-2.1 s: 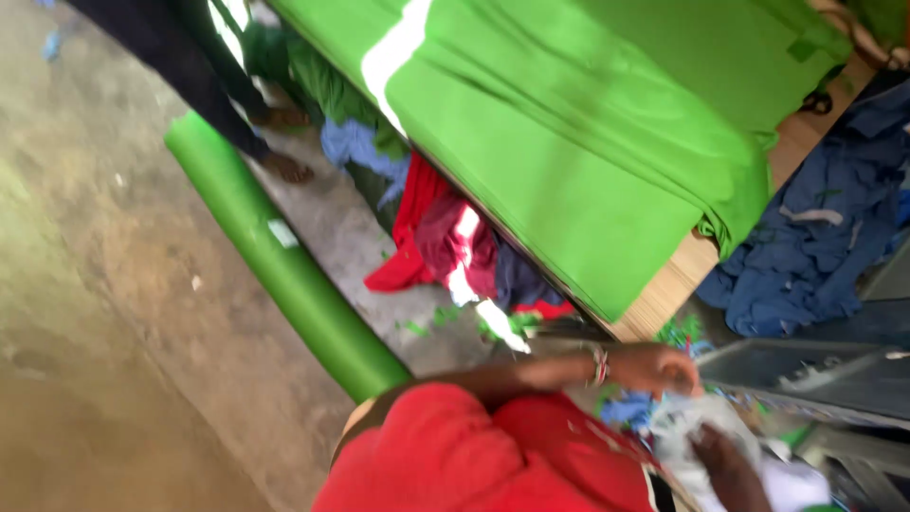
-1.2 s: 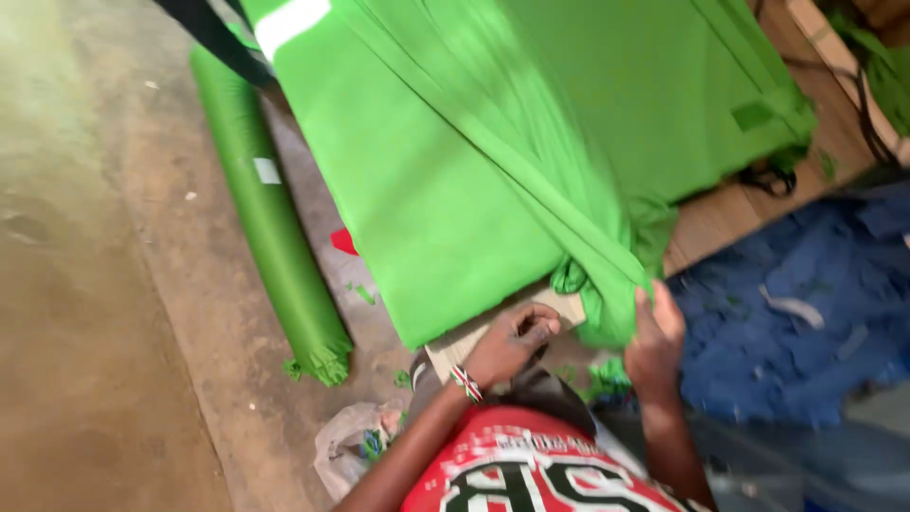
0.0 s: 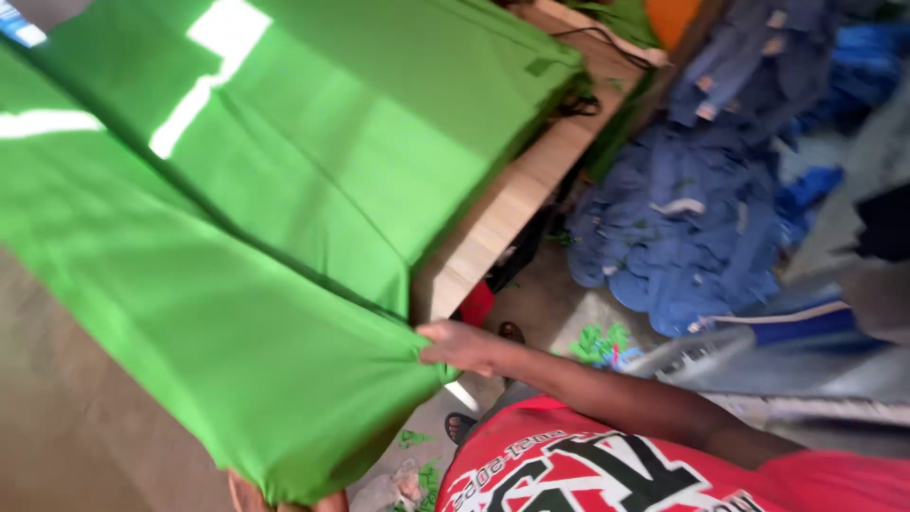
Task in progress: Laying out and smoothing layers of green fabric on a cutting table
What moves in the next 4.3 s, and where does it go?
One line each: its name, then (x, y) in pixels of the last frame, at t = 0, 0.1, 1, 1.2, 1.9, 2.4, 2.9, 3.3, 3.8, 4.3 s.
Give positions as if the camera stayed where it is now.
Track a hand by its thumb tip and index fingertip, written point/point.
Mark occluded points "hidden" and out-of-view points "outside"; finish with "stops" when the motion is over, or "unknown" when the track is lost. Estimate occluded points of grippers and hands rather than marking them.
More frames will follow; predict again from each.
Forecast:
green fabric sheet: (199, 313) (189, 310) (180, 370) (130, 321) (121, 278) (187, 328) (169, 367) (162, 358) (183, 390) (206, 407)
right hand: (419, 356)/(407, 352) (425, 376)/(404, 369) outside outside (330, 419)/(339, 410) (330, 378)/(345, 374) (292, 485)/(296, 470) (299, 482)/(301, 474) (296, 507)/(291, 498) outside

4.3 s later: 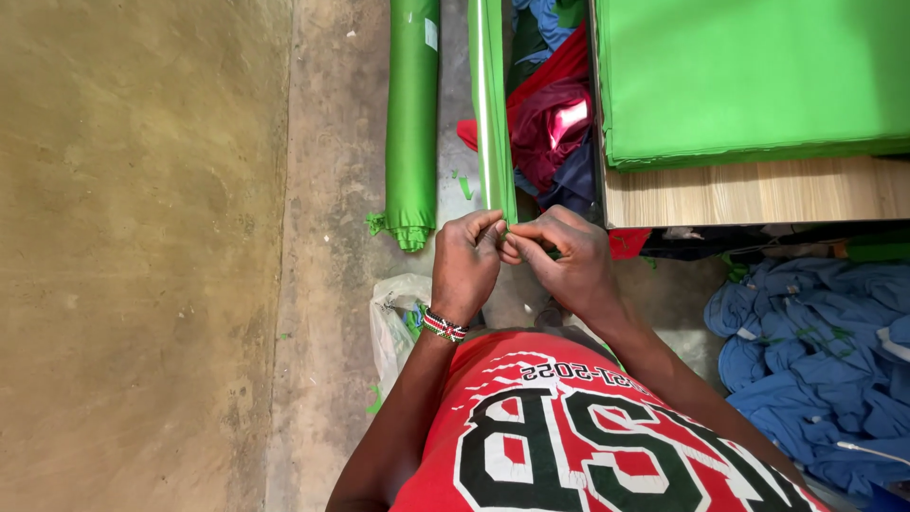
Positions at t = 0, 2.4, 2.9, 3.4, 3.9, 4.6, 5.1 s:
green fabric sheet: (492, 92) outside outside outside outside outside outside
right hand: (514, 236)/(511, 224) (821, 100)/(811, 107) outside outside outside outside outside

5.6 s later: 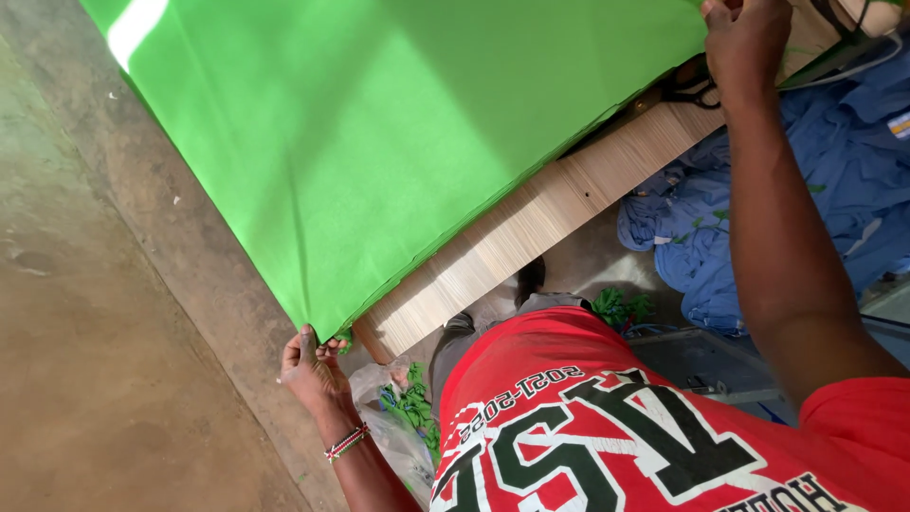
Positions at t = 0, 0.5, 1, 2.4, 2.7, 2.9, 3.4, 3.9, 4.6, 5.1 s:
green fabric sheet: (384, 92) (386, 73) (359, 28) outside (371, 4) (371, 8) (382, 7) (384, 13) stops
left hand: (306, 329)/(310, 337) (313, 325)/(318, 339) (311, 326)/(316, 333) (632, 9)/(636, 19) (625, 21)/(626, 34) (625, 26)/(625, 37) (657, 7)/(638, 18) (704, 29)/(698, 23) (713, 30)/(704, 32) outside
right hand: (706, 3)/outside (700, 8)/(713, 4) (704, 7)/(719, 4) outside outside outside outside outside outside outside

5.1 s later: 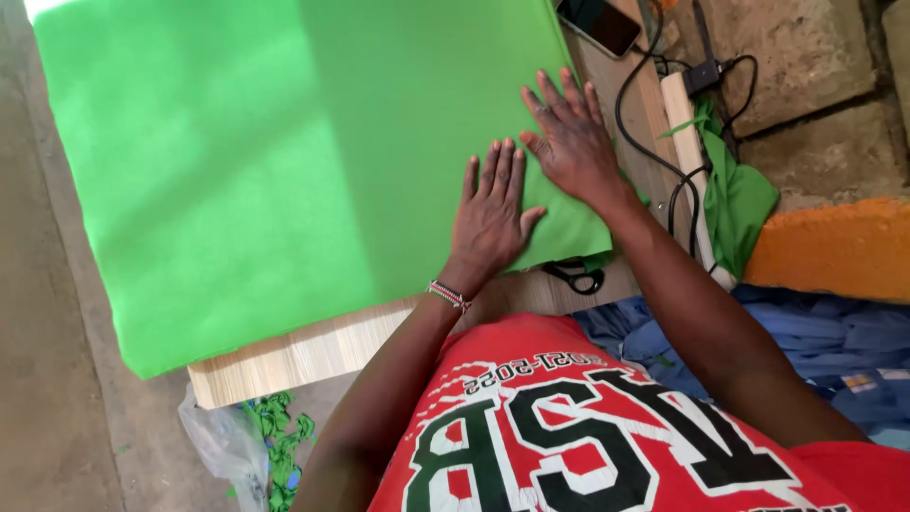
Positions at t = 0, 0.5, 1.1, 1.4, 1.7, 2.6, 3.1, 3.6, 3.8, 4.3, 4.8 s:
green fabric sheet: (320, 128) (325, 126) (303, 91) (301, 88) (288, 91) (305, 62) (340, 74) (302, 108) (308, 102) (275, 92) (194, 154)
left hand: (546, 209)/(520, 152) (534, 207)/(526, 153) (556, 226)/(530, 170) (556, 223)/(529, 169) (596, 222)/(584, 167) (579, 239)/(587, 190) (606, 234)/(596, 174) (489, 192)/(517, 159) (573, 216)/(581, 194) (449, 202)/(402, 155) (454, 222)/(412, 173)
right hand: (521, 138)/(525, 88) (510, 187)/(535, 134) (549, 199)/(561, 159) (569, 200)/(570, 165) (591, 204)/(590, 177) (489, 15)/outside (422, 210)/(426, 169) (499, 216)/(515, 174) (545, 199)/(547, 158) (517, 211)/(529, 165) (434, 431)/(362, 352)

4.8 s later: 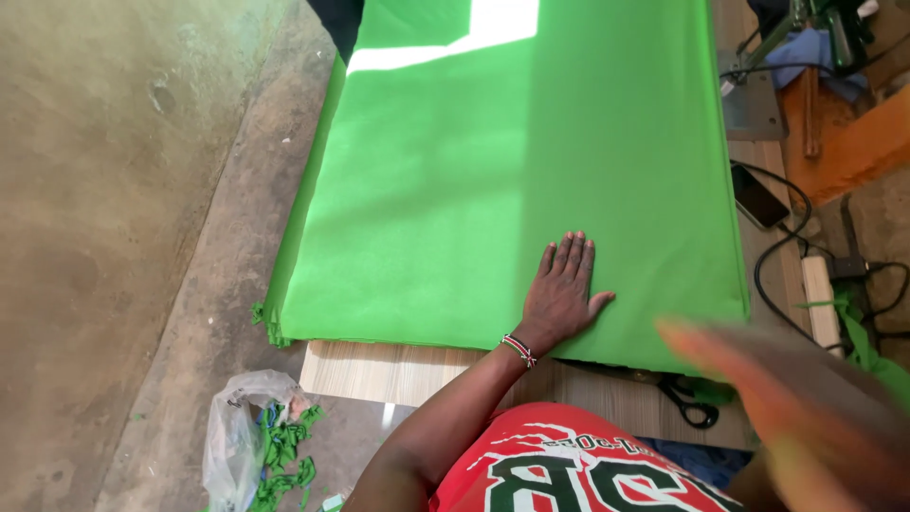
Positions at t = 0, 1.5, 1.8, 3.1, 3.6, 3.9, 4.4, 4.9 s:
left hand: (613, 293)/(589, 241) (624, 294)/(599, 242) (617, 287)/(598, 241) (337, 256)/(298, 247) stops
right hand: (726, 386)/(682, 303) (781, 458)/(789, 449) (516, 369)/(504, 368) (678, 290)/(690, 270) (672, 289)/(686, 274) (681, 287)/(691, 271) (686, 292)/(690, 276) (687, 295)/(691, 279)

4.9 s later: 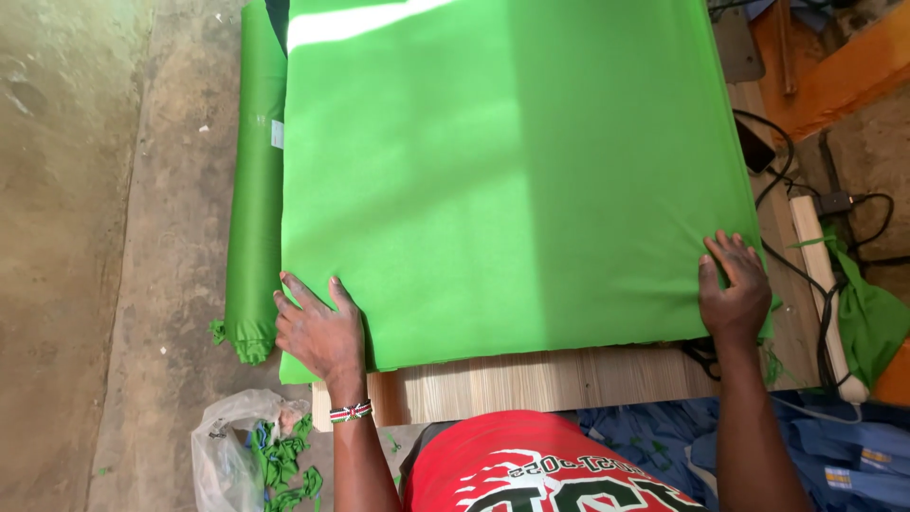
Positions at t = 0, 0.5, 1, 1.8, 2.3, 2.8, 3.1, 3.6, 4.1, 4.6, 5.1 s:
left hand: (331, 281)/(281, 276) (330, 282)/(280, 278) (330, 285)/(281, 279) (331, 284)/(281, 278) (330, 285)/(279, 278) (330, 285)/(280, 278) (330, 286)/(280, 279) (331, 287)/(283, 279) (333, 289)/(289, 281) (346, 408)/(310, 409) (366, 384)/(325, 380)
right hand: (707, 259)/(707, 241) (708, 259)/(708, 241) (709, 260)/(708, 242) (709, 260)/(707, 242) (709, 261)/(706, 241) (710, 261)/(708, 242) (711, 262)/(709, 242) (713, 263)/(710, 245) (710, 263)/(708, 247) (714, 262)/(713, 244) (721, 273)/(720, 253)

